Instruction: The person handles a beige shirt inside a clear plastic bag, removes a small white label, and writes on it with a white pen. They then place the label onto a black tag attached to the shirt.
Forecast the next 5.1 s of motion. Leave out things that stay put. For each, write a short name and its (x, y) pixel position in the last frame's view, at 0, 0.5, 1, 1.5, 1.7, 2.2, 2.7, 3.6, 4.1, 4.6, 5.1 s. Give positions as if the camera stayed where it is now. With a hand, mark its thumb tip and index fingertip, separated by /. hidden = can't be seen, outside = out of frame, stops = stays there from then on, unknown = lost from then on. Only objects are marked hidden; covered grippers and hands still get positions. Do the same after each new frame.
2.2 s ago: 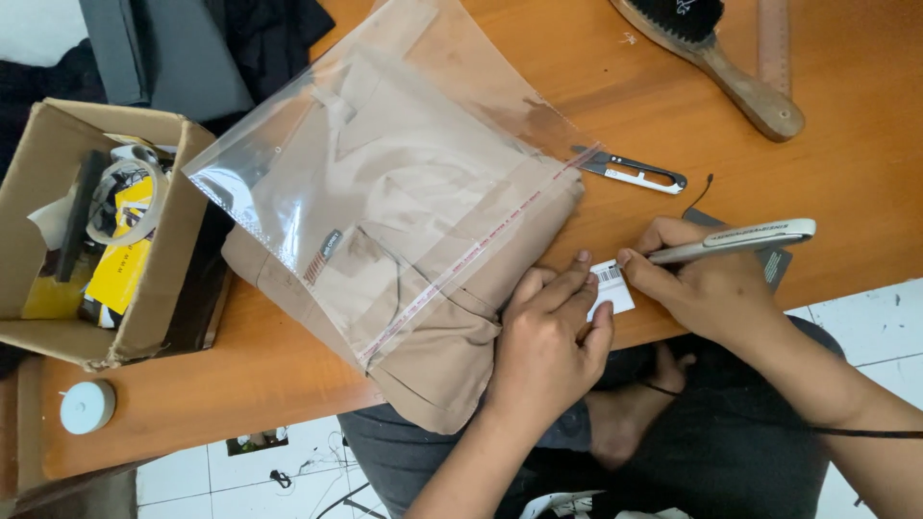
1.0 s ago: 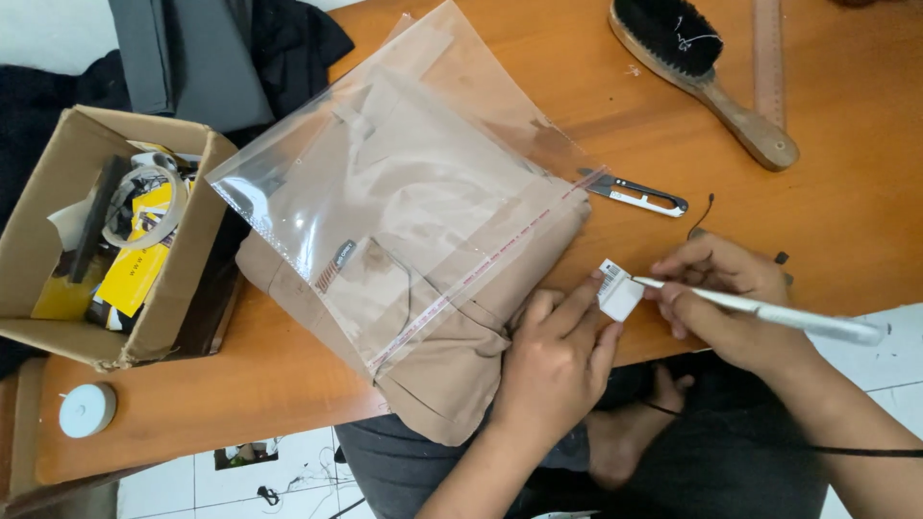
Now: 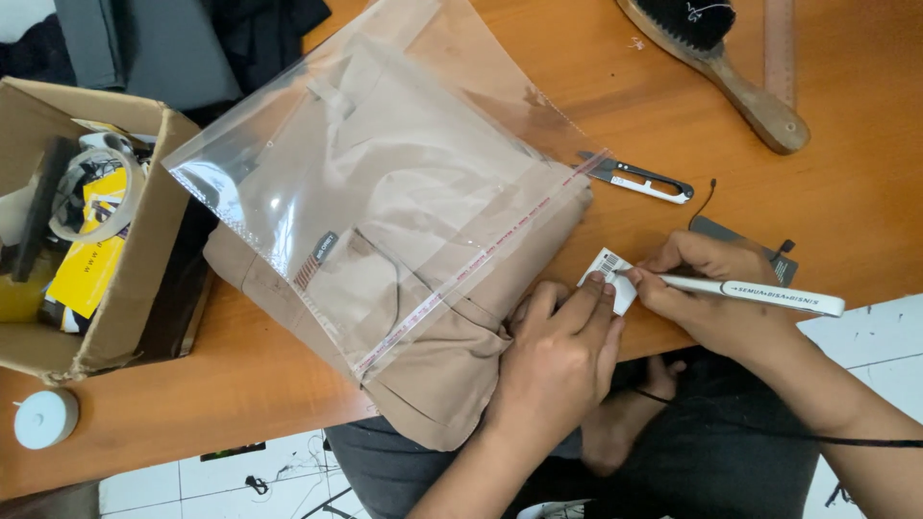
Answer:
white pen: (731, 290) (730, 292) (728, 291) (728, 292) (728, 290) (728, 292) (726, 291) (714, 345) (845, 413) outside outside
small white barcode label: (609, 277) (609, 276) (612, 276) (612, 275) (612, 275) (611, 275) (611, 275) (627, 291) (701, 329) (725, 408) (721, 410)
left hand: (620, 319)/(612, 292) (623, 319)/(614, 293) (624, 321)/(616, 294) (624, 319)/(614, 293) (623, 321)/(614, 291) (623, 319)/(616, 293) (622, 321)/(614, 291) (624, 332)/(631, 302) (674, 396)/(662, 342) (704, 429)/(695, 407) (711, 453)/(695, 426)
right hand: (637, 276)/(661, 288) (634, 280)/(658, 286) (635, 277)/(655, 286) (635, 279)/(653, 286) (633, 278)/(655, 285) (633, 279)/(654, 286) (633, 280)/(651, 287) (647, 294)/(665, 281) (729, 351)/(792, 329) (747, 434)/(838, 442) (737, 453)/(758, 457)

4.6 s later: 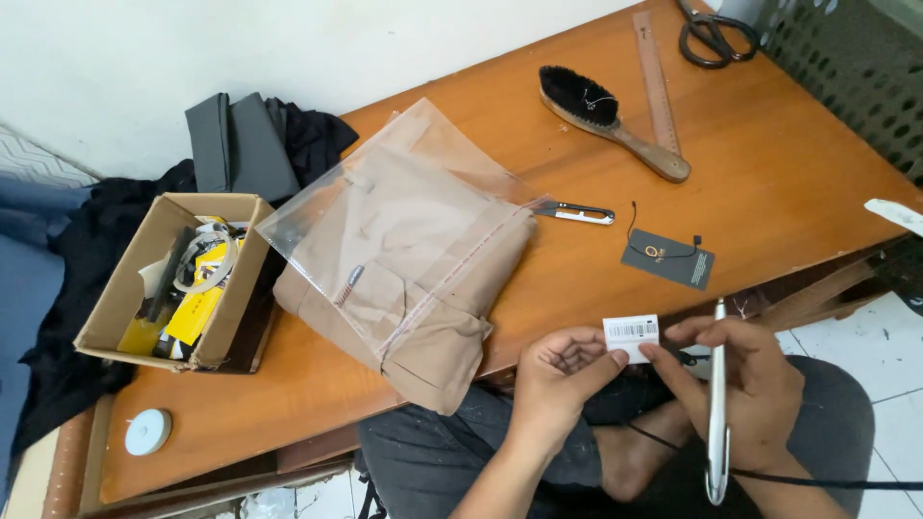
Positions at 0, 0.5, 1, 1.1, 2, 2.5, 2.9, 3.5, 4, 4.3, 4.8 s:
white pen: (718, 401) (689, 416) (699, 428) (695, 433) (747, 414) (726, 441) (743, 423) (815, 388) (777, 282) (757, 274) (737, 275)
small white barcode label: (632, 336) (626, 335) (628, 357) (625, 355) (681, 340) (637, 363) (645, 365) (726, 316) (696, 262) (672, 258) (665, 264)
left hand: (624, 357)/(615, 342) (632, 373)/(617, 355) (630, 377)/(634, 374) (630, 374)/(634, 374) (616, 410)/(600, 361) (630, 374)/(640, 371) (645, 372)/(654, 373) (680, 338)/(676, 341) (678, 344)/(664, 268) (653, 293)/(646, 239) (646, 292)/(642, 239)
right hand: (650, 352)/(700, 338) (640, 361)/(649, 356) (635, 381)/(651, 368) (635, 386)/(653, 375) (700, 342)/(722, 352) (675, 381)/(704, 387) (675, 371)/(712, 358) (757, 320)/(810, 321) (715, 258)/(736, 240) (691, 257)/(712, 236) (675, 259)/(696, 235)

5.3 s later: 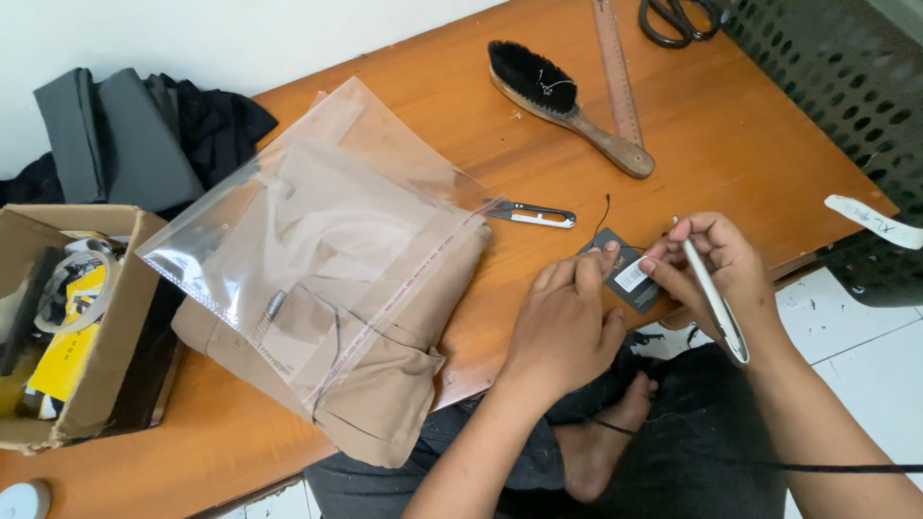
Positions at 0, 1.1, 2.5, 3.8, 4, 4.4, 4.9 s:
white pen: (711, 293) (669, 294) (675, 289) (684, 275) (677, 270) (678, 290) (659, 284)
left hand: (615, 313)/(610, 252) (613, 312)/(608, 252) (633, 315)/(611, 261) (632, 318)/(615, 291) (635, 318)/(618, 278) (635, 328)/(616, 271) (633, 333)/(617, 291)
right hand: (645, 269)/(668, 243) (624, 291)/(659, 244) (643, 267)/(674, 239) (664, 253)/(686, 229) (648, 258)/(687, 226) (656, 262)/(675, 240) (640, 260)/(657, 232)

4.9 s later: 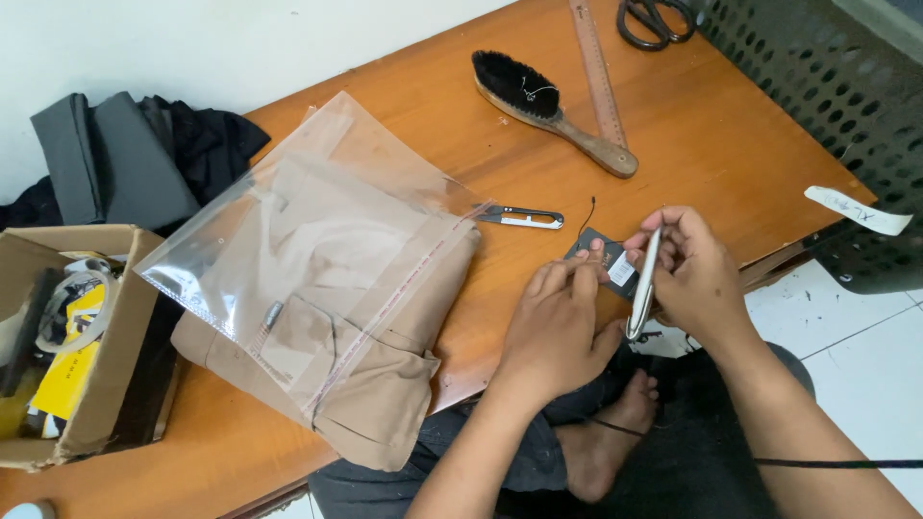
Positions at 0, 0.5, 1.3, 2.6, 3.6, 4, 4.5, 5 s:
white pen: (646, 280) (643, 288) (659, 324) (648, 292) (641, 292) (639, 288) (637, 287) (651, 274)
small white barcode label: (622, 270) (621, 274) (618, 294) (615, 275) stops
left hand: (621, 329)/(604, 288) (618, 324)/(603, 286) (628, 309)/(596, 247) (623, 315)/(600, 252) (625, 314)/(602, 252) (620, 316)/(614, 276) (623, 310)/(626, 280) (617, 320)/(607, 314)
right hand: (626, 257)/(642, 229) (635, 256)/(639, 238) (653, 296)/(655, 284) (630, 281)/(653, 251) (634, 283)/(639, 251) (624, 288)/(637, 251) (623, 279)/(644, 249) (627, 264)/(657, 228)

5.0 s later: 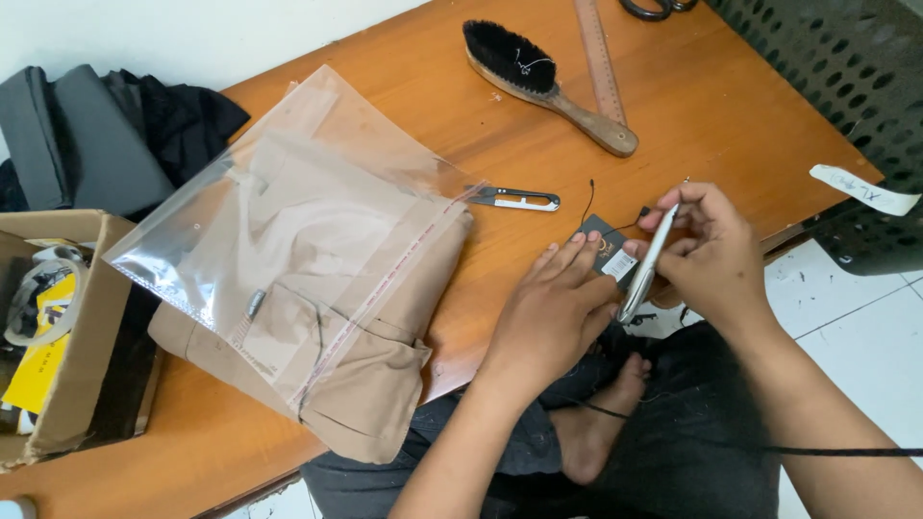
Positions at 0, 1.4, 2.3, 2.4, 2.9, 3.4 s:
white pen: (650, 259) (661, 238) (641, 213) stops
small white barcode label: (619, 265) (619, 265) (574, 250) (569, 248) (401, 316) (400, 348)
black hang tag with string: (609, 254) (604, 258) (575, 238) (565, 238) (420, 303) (403, 327)
left hand: (615, 308)/(606, 301) (638, 307)/(579, 223) (578, 268)/(566, 195) (572, 276)/(547, 198) (436, 360)/(352, 256) (397, 373)/(354, 282)
right hand: (626, 249)/(659, 211) (680, 211)/(639, 176) (595, 249)/(583, 245) (591, 240)/(579, 248) (540, 241)/(541, 228) (416, 290)/(391, 260)

